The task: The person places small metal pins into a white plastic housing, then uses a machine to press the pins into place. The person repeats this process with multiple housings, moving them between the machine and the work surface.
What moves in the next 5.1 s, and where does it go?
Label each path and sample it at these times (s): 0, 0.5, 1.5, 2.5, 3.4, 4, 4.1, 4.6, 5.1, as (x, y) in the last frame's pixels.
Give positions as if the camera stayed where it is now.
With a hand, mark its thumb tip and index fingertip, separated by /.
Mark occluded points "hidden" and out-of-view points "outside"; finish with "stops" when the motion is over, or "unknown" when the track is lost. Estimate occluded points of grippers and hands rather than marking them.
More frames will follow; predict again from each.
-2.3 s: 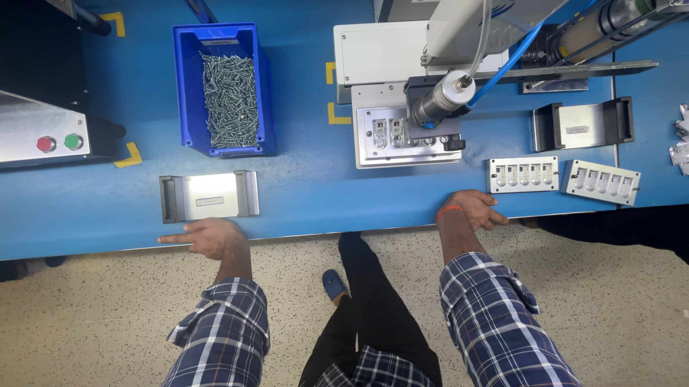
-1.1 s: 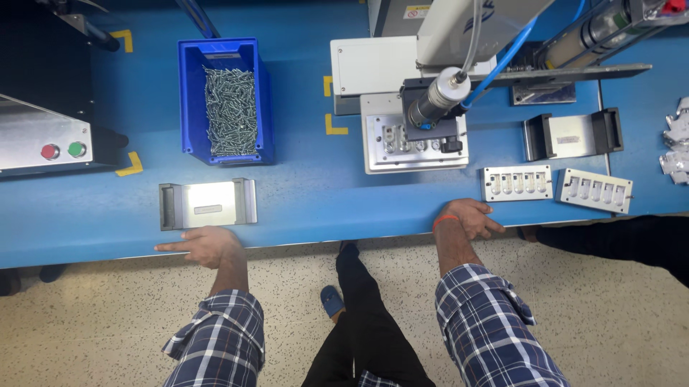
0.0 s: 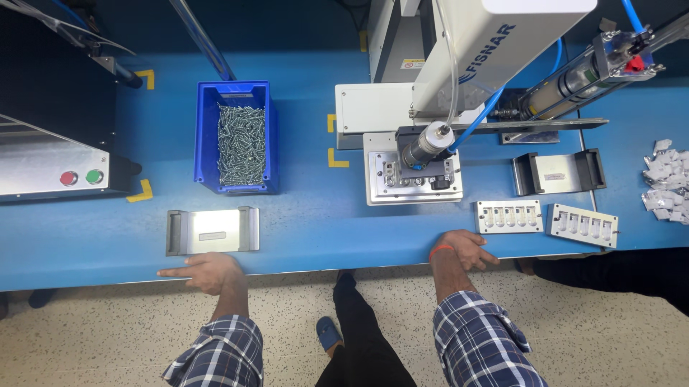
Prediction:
white five-slot housing tray: (415, 175) (415, 175) (415, 175) (415, 175) (415, 175) (415, 175) (415, 175) (359, 168) (262, 223)
metal tray holder with black ends: (213, 231) (213, 231) (213, 231) (213, 231) (213, 231) (212, 227) (212, 228) (267, 225) (265, 225)
left hand: (183, 257)/(149, 272) (184, 257)/(151, 271) (183, 256)/(151, 271) (184, 257)/(154, 272) (182, 253)/(146, 270) (193, 238)/(161, 221) (195, 241)/(172, 222) (253, 253)/(238, 220) (208, 229)/(209, 211)
right hand: (492, 243)/(507, 266) (488, 243)/(504, 264) (488, 242)/(504, 264) (496, 245)/(513, 267) (493, 242)/(515, 269) (401, 230)/(426, 201) (377, 221)/(389, 177) (371, 197)/(358, 144) (271, 246)/(262, 205)

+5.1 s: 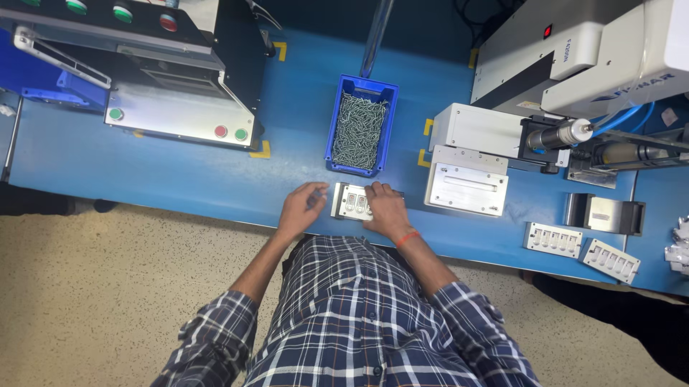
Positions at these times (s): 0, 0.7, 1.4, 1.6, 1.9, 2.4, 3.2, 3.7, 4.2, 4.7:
bunch of small metal pins: hidden hidden (357, 143) (356, 152) (367, 191) (373, 202) (346, 206) (351, 207) (354, 205) (364, 202)
left hand: (325, 198)/(327, 184) (360, 154)/(371, 141) (359, 136)/(367, 130) (353, 140)/(364, 140) (366, 186)/(372, 193) (366, 198)/(374, 200) (343, 200)/(346, 200) (348, 202)/(351, 200) (350, 202)/(355, 201) (358, 198)/(363, 197)
right hand: (367, 222)/(366, 188) (387, 242)/(398, 216) (407, 228)/(413, 214) (403, 223)/(407, 209) (394, 209)/(394, 196) (386, 204)/(388, 197) (394, 210)/(397, 205) (396, 209)/(397, 208) (378, 210)/(379, 202) (369, 208)/(370, 199)

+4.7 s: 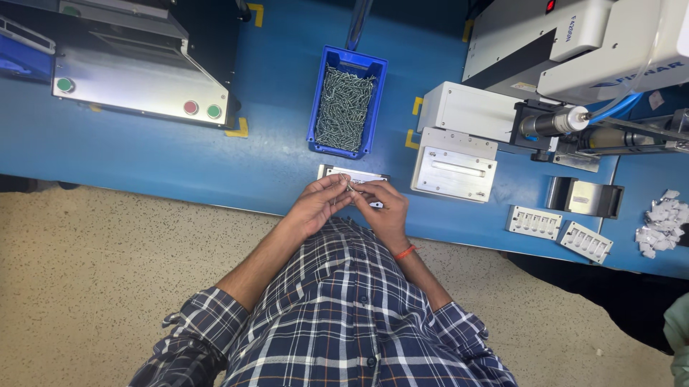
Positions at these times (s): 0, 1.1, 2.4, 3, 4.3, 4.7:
left hand: (343, 182)/(348, 180) (344, 183)/(345, 180) (336, 184)/(340, 183) (343, 188)/(347, 189) (337, 192)/(339, 186) (344, 199)/(345, 194)
right hand: (353, 194)/(355, 184) (361, 192)/(360, 187) (371, 191)/(374, 191) (357, 194)/(358, 184) (360, 187)/(360, 185) (352, 196)/(350, 187)

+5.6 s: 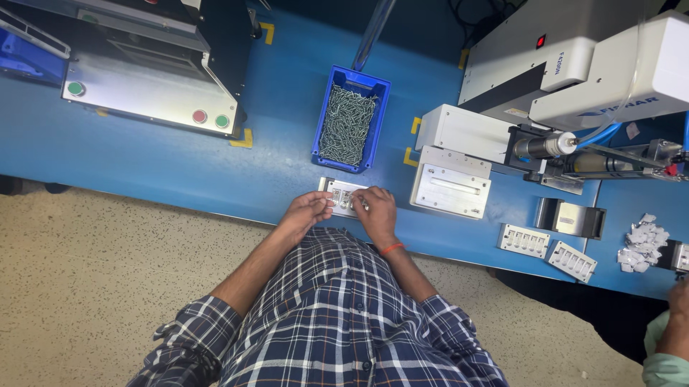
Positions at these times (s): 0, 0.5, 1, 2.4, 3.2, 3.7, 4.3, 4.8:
left hand: (326, 200)/(333, 197) (326, 202)/(332, 202) (321, 196)/(326, 194) (324, 175)/(333, 170) (324, 233)/(322, 236) (317, 238)/(317, 228) (201, 186)/(203, 186) outside
right hand: (354, 199)/(355, 197) (343, 201)/(343, 192) (345, 197)/(347, 193) (336, 192)/(340, 188) (370, 230)/(384, 179) (371, 228)/(384, 177) (359, 229)/(374, 182) (322, 222)/(340, 171)

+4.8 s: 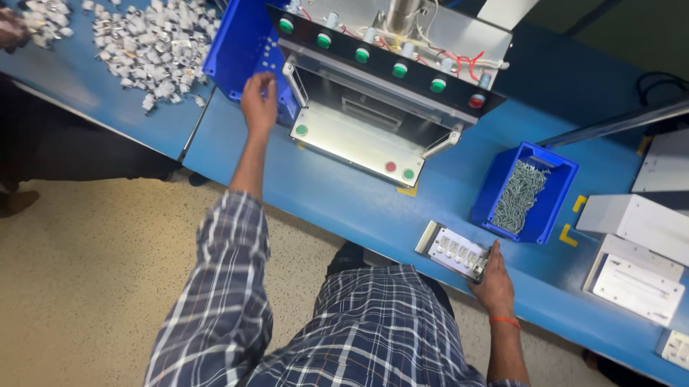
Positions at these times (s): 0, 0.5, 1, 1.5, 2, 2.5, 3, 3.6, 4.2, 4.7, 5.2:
handful of small white plastic pieces: hidden hidden hidden (253, 64) (330, 199) (461, 269) (440, 257) (421, 255) (431, 257) (447, 258) (423, 252)
left hand: (278, 78)/(274, 71) (283, 120)/(290, 97) (292, 84)/(283, 79) (240, 34)/(259, 40) (323, 174)/(330, 177) (471, 258)/(471, 263) (449, 249)/(455, 254) (427, 242)/(431, 243) (444, 248)/(446, 253) (462, 255)/(457, 259) (431, 248)/(437, 246)
right hand: (467, 283)/(500, 239) (465, 283)/(497, 238) (465, 289)/(493, 240) (463, 288)/(492, 242) (472, 279)/(494, 246) (489, 285)/(499, 264) (489, 267)/(487, 260) (478, 262)/(478, 258) (477, 263)/(478, 256) (474, 265)/(476, 253) (471, 261)/(472, 254)

